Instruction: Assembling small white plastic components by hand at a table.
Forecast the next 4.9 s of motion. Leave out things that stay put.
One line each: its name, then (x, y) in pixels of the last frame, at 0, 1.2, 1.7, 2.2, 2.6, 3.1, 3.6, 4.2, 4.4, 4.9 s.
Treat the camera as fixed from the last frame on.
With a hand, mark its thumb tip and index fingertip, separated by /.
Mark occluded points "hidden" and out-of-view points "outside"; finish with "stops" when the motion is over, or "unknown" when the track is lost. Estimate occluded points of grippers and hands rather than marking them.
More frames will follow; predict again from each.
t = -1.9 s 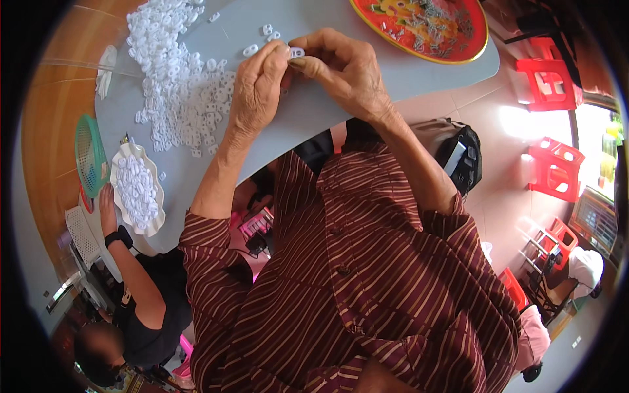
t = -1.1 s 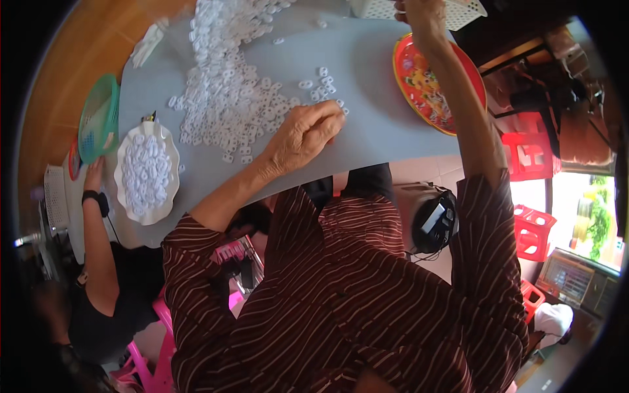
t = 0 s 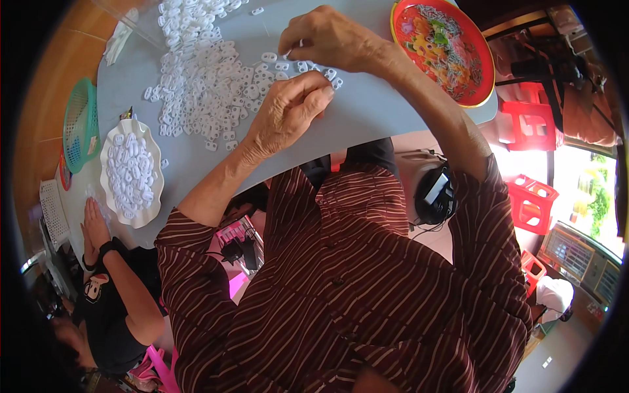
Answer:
small white plastic component: (286, 54) (304, 46) (307, 44) (309, 63) (317, 68) (316, 64) (314, 64) (318, 51) stops
left hand: (331, 90)/(325, 98) (295, 44)/(298, 47) (304, 50)/(305, 48) (304, 64)/(313, 63) (310, 70)/(318, 67) (312, 64)/(319, 68) (308, 63)/(313, 66) (314, 63)/(318, 66) (314, 62)/(318, 65) (316, 60)/(318, 60)
right hand: (290, 51)/(287, 46) (314, 55)/(308, 50) (321, 53)/(315, 53) (412, 25)/(410, 23) (415, 26)/(418, 29) (354, 51)/(349, 47) (331, 59)/(322, 51) (329, 55)/(322, 45) (330, 55)/(323, 50) (328, 54)/(321, 64)

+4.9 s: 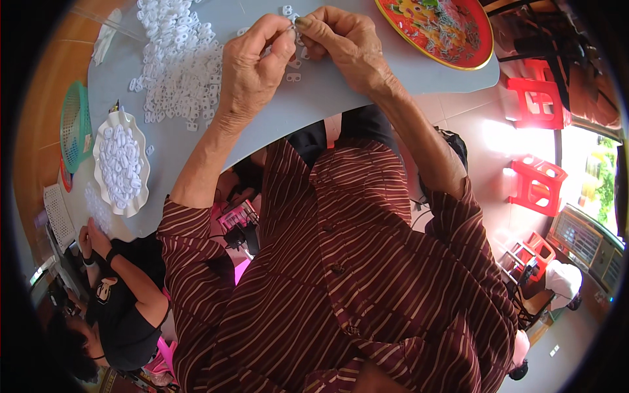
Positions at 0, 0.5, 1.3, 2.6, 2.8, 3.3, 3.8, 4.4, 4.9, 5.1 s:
small white plastic component: (293, 26) (297, 29) (301, 29) (303, 23) (305, 17) (298, 21) stops
left hand: (290, 29)/(293, 29) (292, 34)/(297, 41) (236, 22)/(238, 17) (289, 23)/(299, 23) (281, 18)/(293, 22) (282, 14)/(290, 26) (294, 18)/(289, 33) (288, 15)/(284, 25) stops
right hand: (301, 22)/(298, 34) (303, 23)/(301, 38) (308, 23)/(304, 31) (318, 12)/(306, 12) (315, 16)/(307, 12) (307, 28)/(305, 11) stops

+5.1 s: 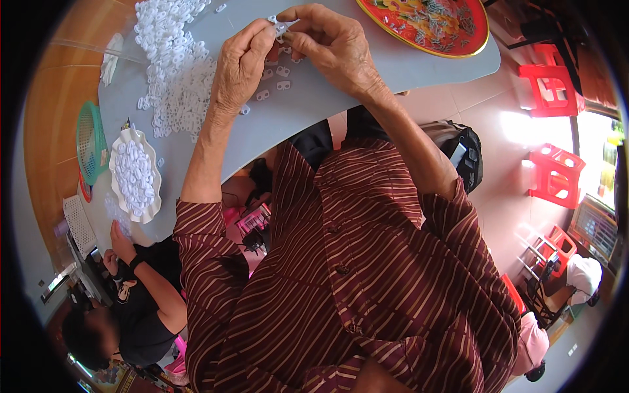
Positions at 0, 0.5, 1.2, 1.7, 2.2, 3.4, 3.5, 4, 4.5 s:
small white plastic component: (281, 28) (281, 41) (285, 41) (291, 9) hidden hidden hidden hidden hidden
white plastic cover piece: (279, 27) (281, 36) (285, 40) (291, 9) hidden hidden hidden hidden hidden
left hand: (271, 27)/(272, 33) (269, 32)/(269, 31) (272, 39)/(270, 42) (250, 28)/(261, 36) (184, 40)/(201, 32) (222, 32)/(233, 31) (242, 34)/(245, 33) (247, 37)/(249, 33) (242, 41)/(246, 38)
right hand: (295, 37)/(285, 19) (278, 52)/(282, 34) (280, 51)/(287, 39) (302, 5)/(294, 9) outside (252, 24)/(242, 19) (259, 23)/(251, 20) (260, 25)/(257, 27) (253, 34)/(250, 29)

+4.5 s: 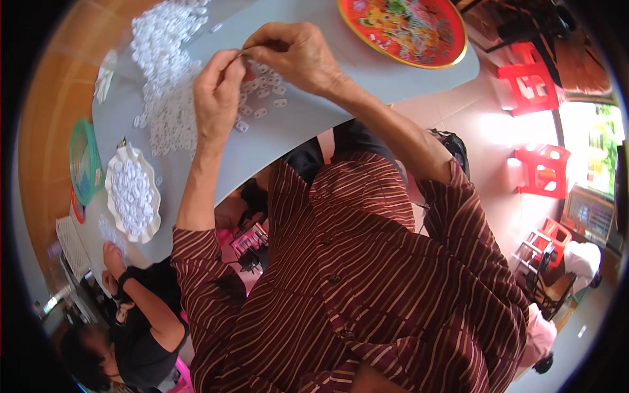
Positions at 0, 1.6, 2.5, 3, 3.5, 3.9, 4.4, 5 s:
small white plastic component: (242, 53) (244, 58) (248, 67) (247, 71) (273, 69) (271, 61) (273, 63) (267, 58)
left hand: (241, 59)/(244, 56) (239, 63)/(245, 61) (241, 68)/(246, 63) (241, 67)/(248, 65) (265, 68)/(270, 70) (269, 68)/(270, 72) (272, 69)/(274, 72) (264, 64)/(264, 66)
right hand: (252, 53)/(248, 47) (389, 7)/(386, 6) (384, 22)/(382, 22) (370, 15)/(377, 12) (280, 60)/(277, 57) (281, 59)/(275, 46) (283, 61)/(277, 55) (272, 52)/(277, 69)

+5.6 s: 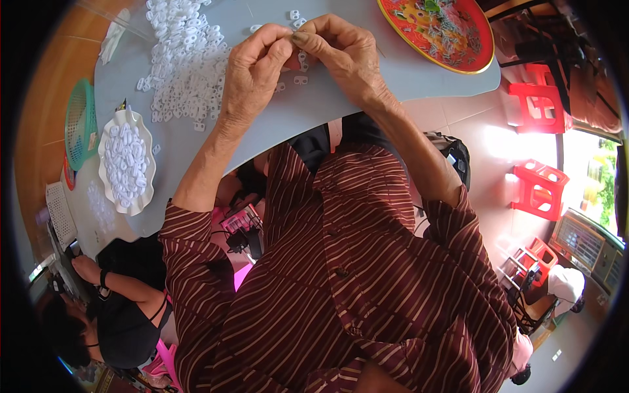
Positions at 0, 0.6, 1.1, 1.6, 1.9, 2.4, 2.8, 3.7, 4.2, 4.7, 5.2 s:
white plastic cover piece: hidden hidden (282, 31) (284, 35) (287, 36) (292, 35) (297, 36) (296, 36) (301, 28) stops
left hand: (289, 38)/(292, 37) (250, 34)/(258, 19) (274, 25)/(285, 28) (277, 30)/(288, 33) (280, 30)/(286, 34) (284, 29)/(289, 34) (289, 29)/(286, 42) (288, 26)/(284, 47) (289, 22)/(285, 39) (291, 25)/(287, 39) (291, 28)/(291, 38)
right hand: (301, 35)/(299, 42) (301, 38)/(297, 42) (299, 41)/(298, 34) (297, 49)/(298, 33) (298, 50)/(298, 32) (300, 50)/(299, 29) (302, 48)/(300, 32) (293, 52)/(296, 29) (299, 45)/(297, 28) (302, 48)/(298, 30) (303, 48)/(299, 30)

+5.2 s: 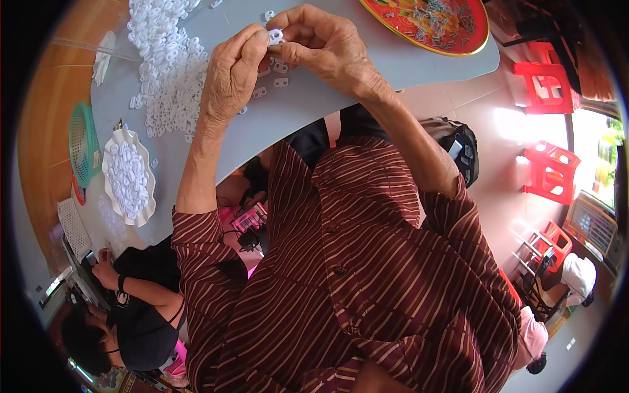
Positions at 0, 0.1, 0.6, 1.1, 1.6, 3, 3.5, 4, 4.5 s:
white plastic cover piece: (274, 34) (274, 37) (273, 37) (277, 43) (280, 48) hidden hidden hidden hidden
left hand: (262, 32)/(266, 41) (263, 33)/(268, 42) (261, 31)/(265, 45) (264, 35)/(275, 48) (262, 38)/(278, 58) (197, 27)/(218, 33) (172, 26)/(193, 27) (196, 23)/(221, 26) (205, 21)/(225, 26)
right hand: (276, 50)/(272, 32) (274, 52)/(271, 34) (270, 55)/(272, 37) (271, 57)/(283, 43) (273, 60)/(286, 48) outside (249, 40)/(245, 32) (267, 41)/(260, 35) (255, 47)/(251, 45)

